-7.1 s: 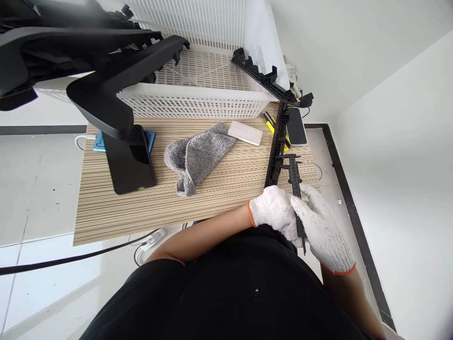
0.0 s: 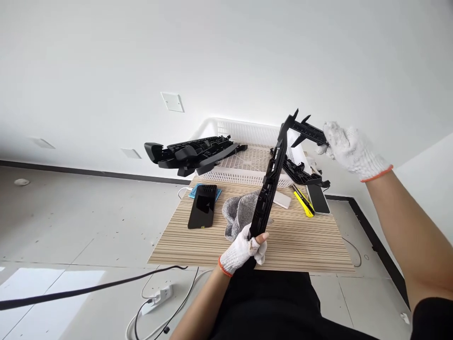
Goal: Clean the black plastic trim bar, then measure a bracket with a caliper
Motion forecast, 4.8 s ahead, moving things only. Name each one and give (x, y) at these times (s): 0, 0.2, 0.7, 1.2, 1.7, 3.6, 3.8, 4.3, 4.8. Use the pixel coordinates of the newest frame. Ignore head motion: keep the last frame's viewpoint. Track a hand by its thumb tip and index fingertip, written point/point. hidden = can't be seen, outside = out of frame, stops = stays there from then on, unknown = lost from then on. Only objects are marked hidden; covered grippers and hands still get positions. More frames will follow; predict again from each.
black caliper: hidden hidden (297, 137) (297, 136) (295, 137) hidden (282, 167) (273, 194) (274, 192)
long black plastic bracket: (269, 189) (268, 190) (267, 190) (267, 189) (266, 189) (262, 185) stops
left hand: (270, 233)/(272, 220) (269, 233)/(272, 224) (261, 229)/(273, 229) (258, 228)/(272, 228) (257, 226)/(270, 224) (251, 228)/(271, 225) (252, 229)/(270, 225) (253, 228)/(269, 222) (252, 228)/(268, 221)

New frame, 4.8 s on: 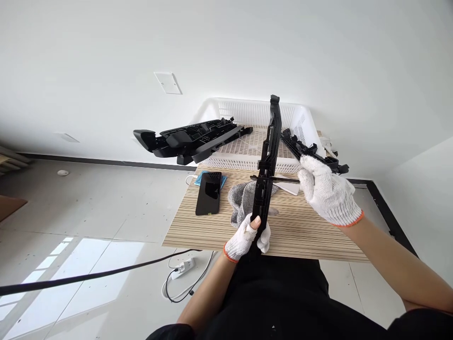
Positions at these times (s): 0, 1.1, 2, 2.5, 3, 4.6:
black caliper: (281, 179) (276, 193) (261, 184) (254, 179) (276, 179) hidden
left hand: (257, 216)/(275, 208) (257, 208)/(277, 207) (260, 208)/(265, 230) (268, 217)/(273, 220) (261, 217)/(268, 206) (257, 213)/(268, 207)
right hand: (304, 173)/(300, 159) (291, 190)/(284, 177) unknown

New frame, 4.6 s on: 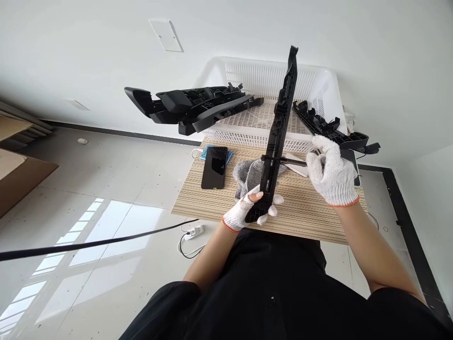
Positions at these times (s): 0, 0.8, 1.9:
black caliper: hidden (285, 187) (280, 176)

